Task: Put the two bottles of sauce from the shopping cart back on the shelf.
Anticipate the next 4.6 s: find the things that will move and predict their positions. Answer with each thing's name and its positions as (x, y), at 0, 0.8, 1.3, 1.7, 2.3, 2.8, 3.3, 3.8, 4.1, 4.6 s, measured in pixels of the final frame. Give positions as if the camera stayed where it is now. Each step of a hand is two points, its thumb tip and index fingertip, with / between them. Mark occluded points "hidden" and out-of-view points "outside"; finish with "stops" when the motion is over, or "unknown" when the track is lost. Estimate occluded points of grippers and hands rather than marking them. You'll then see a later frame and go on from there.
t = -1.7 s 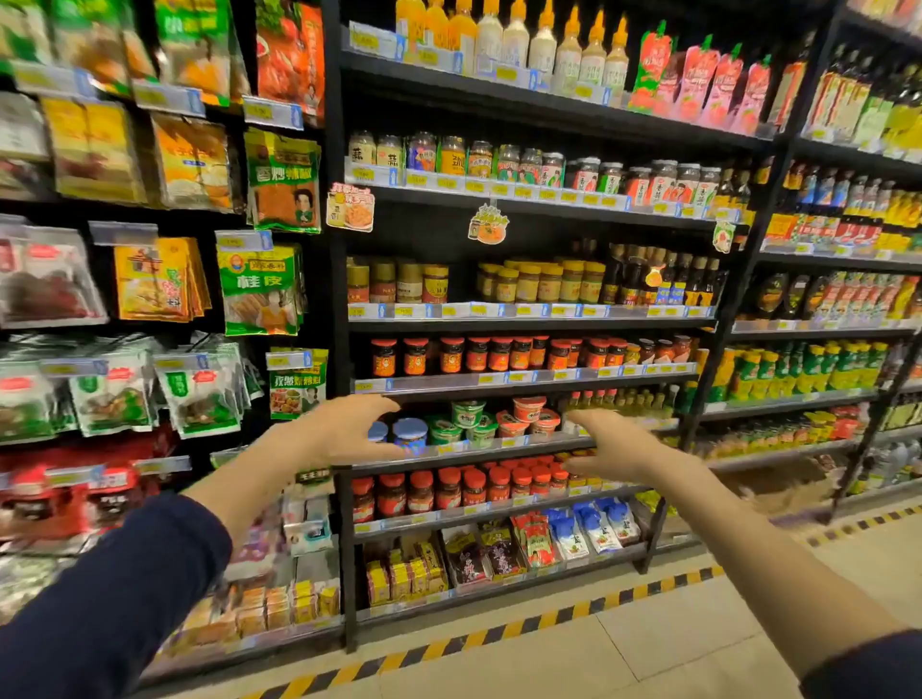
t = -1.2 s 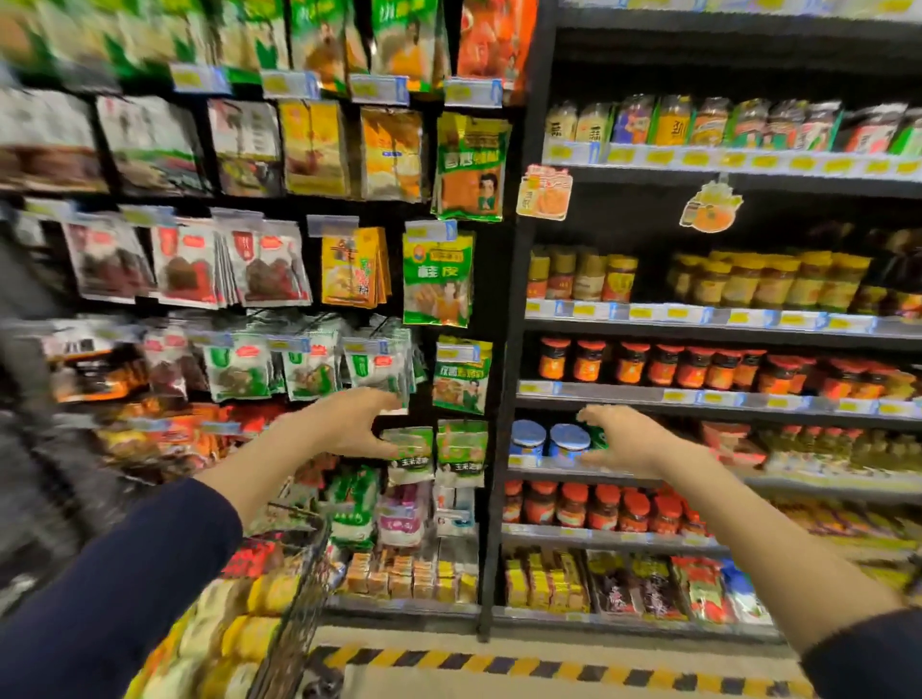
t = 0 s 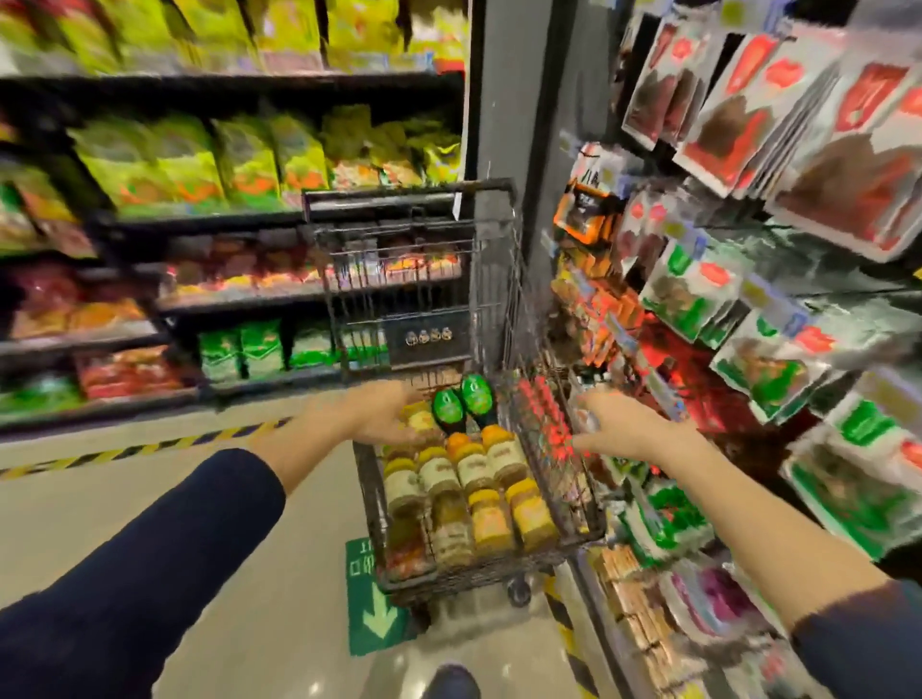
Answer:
gold-lidded sauce jar with red label: (408, 548) (408, 548) (408, 548) (418, 549) (420, 526) (409, 458) (387, 440) (389, 386) (408, 307) (560, 252)
gold-lidded sauce jar with white label: (452, 530) (452, 530) (452, 530) (452, 530) (455, 529) (451, 532) (438, 537) (447, 404) (490, 297) (686, 296)
left hand: (426, 433)/(421, 394) (417, 496)/(405, 487) (425, 535)/(411, 540) (435, 557)/(404, 555) (448, 531)/(428, 525) (429, 464)/(414, 450) (405, 441)/(390, 429) (411, 391)/(384, 376) (431, 318)/(405, 292) (582, 291)/(572, 236)
right hand: (568, 437)/(578, 405) (473, 477)/(474, 468) (474, 514)/(465, 500) (469, 527)/(463, 507) (470, 538)/(465, 521) (450, 553)/(459, 527) (425, 548)/(442, 541) (444, 415)/(452, 403) (484, 325)/(489, 298) (653, 336)/(703, 282)

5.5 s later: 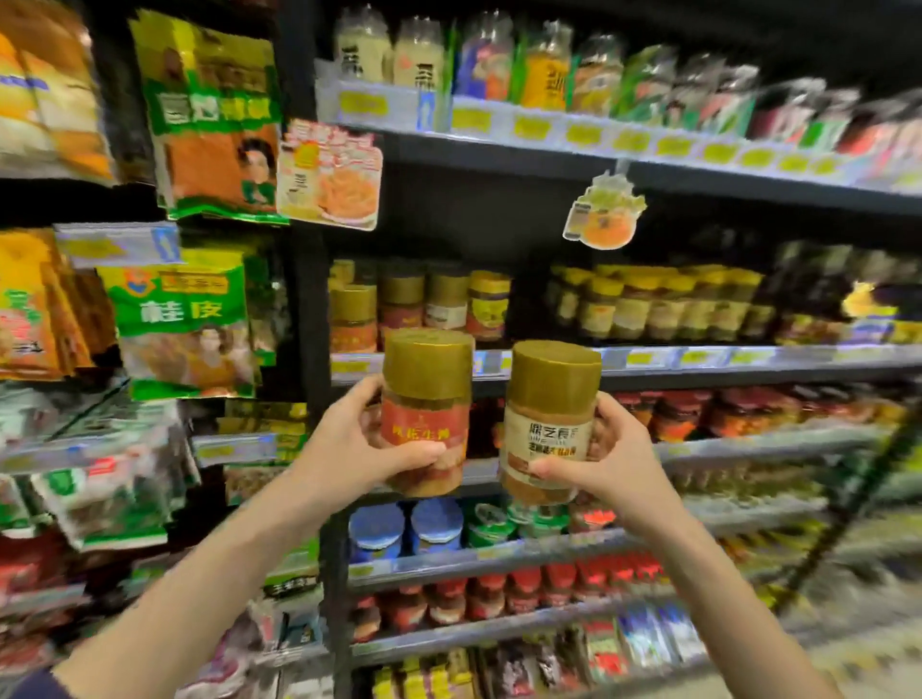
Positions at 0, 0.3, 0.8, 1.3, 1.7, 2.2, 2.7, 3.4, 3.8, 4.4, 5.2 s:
gold-lidded sauce jar with red label: (425, 411) (501, 404) (424, 371) (371, 367) (386, 349) (390, 346) (394, 347) (421, 320) (427, 319) (414, 299) (406, 319)
gold-lidded sauce jar with white label: (549, 422) (628, 395) (517, 331) (433, 300) (437, 308) (455, 320) (464, 319) stops
left hand: (447, 451)/(418, 387) (534, 435)/(502, 381) (455, 385)/(423, 347) (395, 382)/(370, 343) (412, 362)/(385, 325) (418, 358)/(389, 321) (420, 358)/(394, 322) (448, 333)/(414, 296) (453, 331)/(419, 294) (422, 393)/(383, 335) (420, 399)/(388, 345)
right hand: (526, 476)/(546, 405) (611, 439)/(620, 379) (502, 367)/(518, 320) (418, 327)/(440, 285) (424, 335)/(438, 294) (447, 353)/(445, 316) (457, 354)/(455, 315) (454, 277)/(426, 248) (421, 281)/(411, 263) (412, 274)/(406, 245) (399, 291)/(399, 267)

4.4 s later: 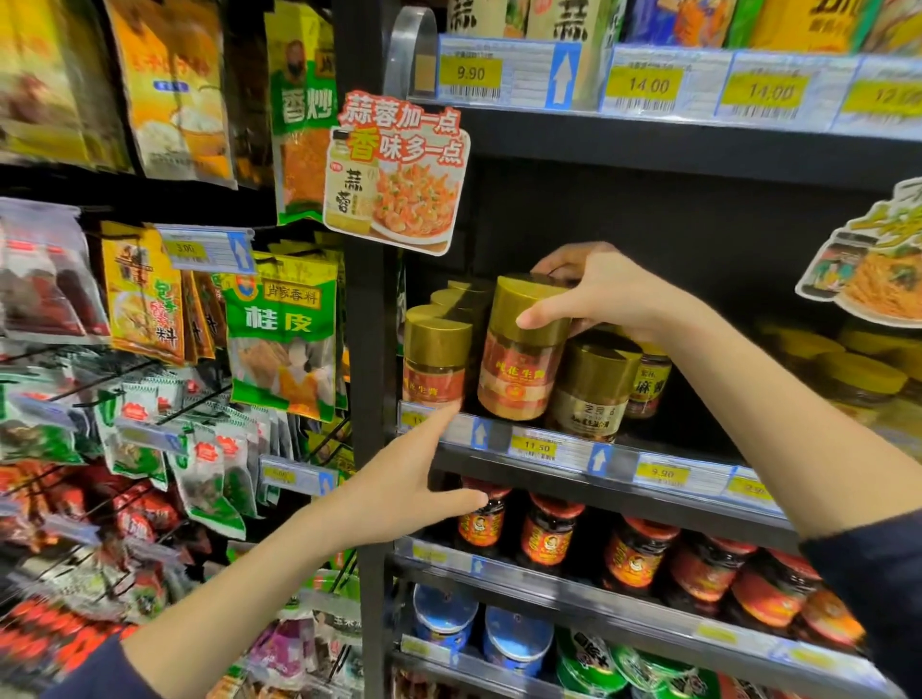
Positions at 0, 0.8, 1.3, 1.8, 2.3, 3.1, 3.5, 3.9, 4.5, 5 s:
gold-lidded sauce jar with red label: (521, 349) (511, 370) stops
left hand: (492, 494)/(466, 392) (487, 503)/(471, 405) (484, 503)/(471, 402) (478, 556)/(482, 432) outside/(422, 606) outside outside outside outside outside
right hand: (517, 318)/(524, 274) (502, 336)/(515, 301) (501, 355)/(513, 316) (555, 443)/(556, 342) outside/(560, 580) outside outside outside outside outside

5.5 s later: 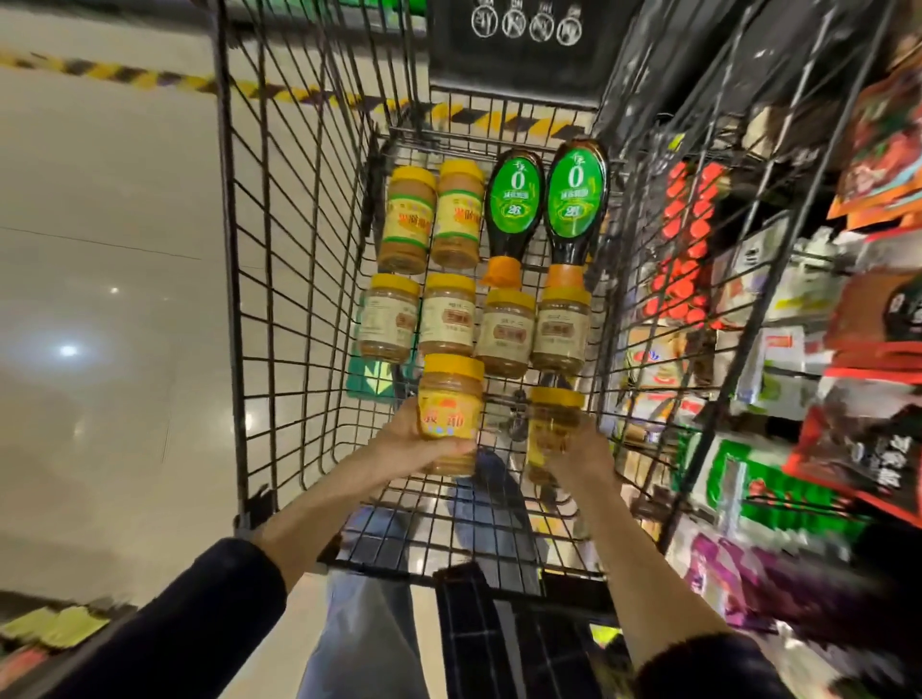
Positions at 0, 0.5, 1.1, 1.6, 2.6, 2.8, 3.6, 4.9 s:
yellow-lidded sauce jar with yellow label: (449, 412) (424, 415) (408, 408) (364, 373) hidden hidden hidden hidden
yellow-lidded sauce jar with yellow label: (552, 432) (543, 432) (534, 429) (536, 395) hidden hidden hidden hidden
left hand: (476, 451)/(466, 413) (450, 450)/(430, 402) (441, 442)/(416, 400) (411, 445)/(379, 357) unknown
right hand: (532, 454)/(556, 433) (514, 458)/(562, 433) (508, 444)/(532, 436) (507, 441)/(527, 408) unknown

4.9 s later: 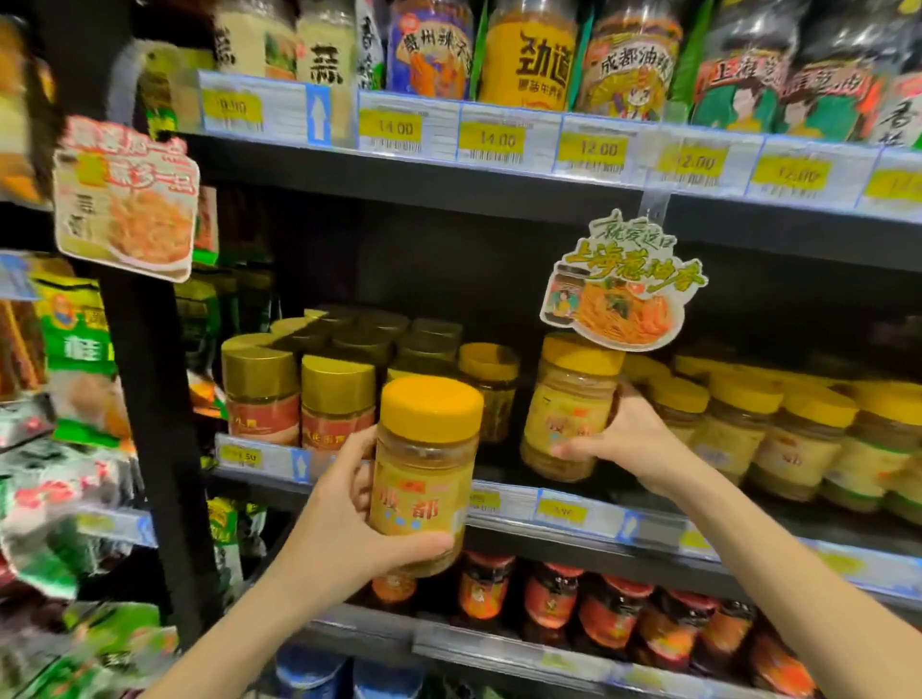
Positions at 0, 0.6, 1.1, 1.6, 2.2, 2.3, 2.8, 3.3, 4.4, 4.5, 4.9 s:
yellow-lidded sauce jar with yellow label: (424, 474) (410, 474) (423, 475) (467, 456) (620, 463) (623, 467) (616, 424) (590, 431) (570, 435) (571, 435) (579, 447)
yellow-lidded sauce jar with yellow label: (569, 408) (514, 422) (494, 419) stops
left hand: (452, 550)/(414, 431) (444, 549)/(399, 434) (454, 545)/(411, 436) (502, 530)/(455, 414) (653, 538)/(582, 413) (663, 544)/(584, 414) (570, 521)/(540, 429) (459, 552)/(451, 472) (446, 545)/(452, 472) (451, 549)/(459, 470) (449, 687)/(462, 582)
right hand: (549, 456)/(571, 383) (507, 469)/(519, 398) (477, 474)/(486, 403) (543, 416)/(542, 353) (620, 441)/(606, 384) (627, 441)/(606, 384) (618, 404)/(604, 351) (588, 420)/(589, 369) (577, 434)/(574, 380) (594, 444)/(595, 384) (662, 664)/(651, 554)

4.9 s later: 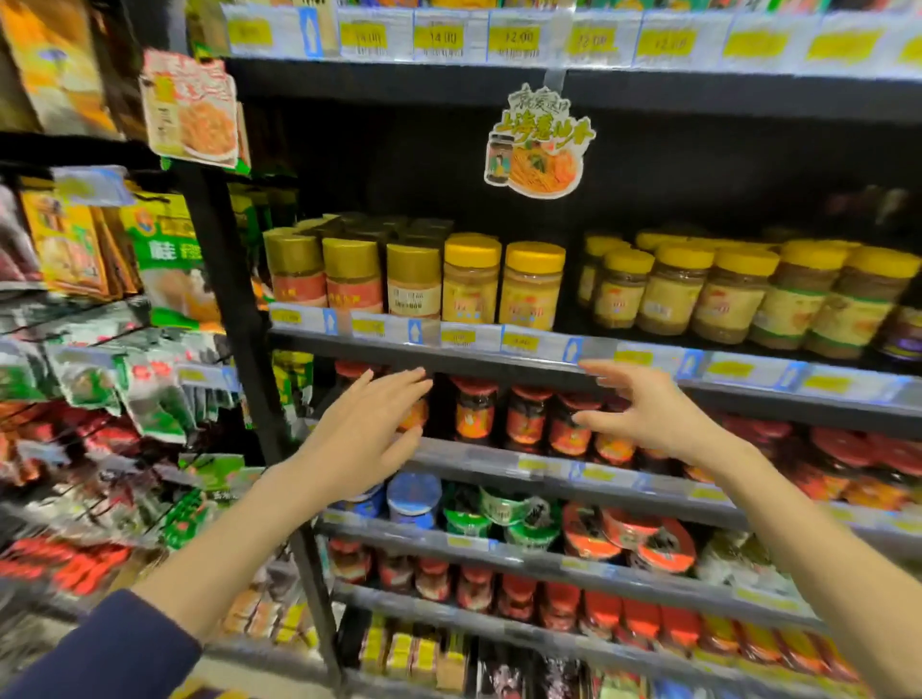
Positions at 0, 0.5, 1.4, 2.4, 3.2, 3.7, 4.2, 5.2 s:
left hand: (428, 420)/(437, 368) (201, 569)/(217, 488) outside outside outside outside outside outside
right hand: (572, 415)/(577, 358) (413, 548)/(410, 473) outside outside outside outside outside outside

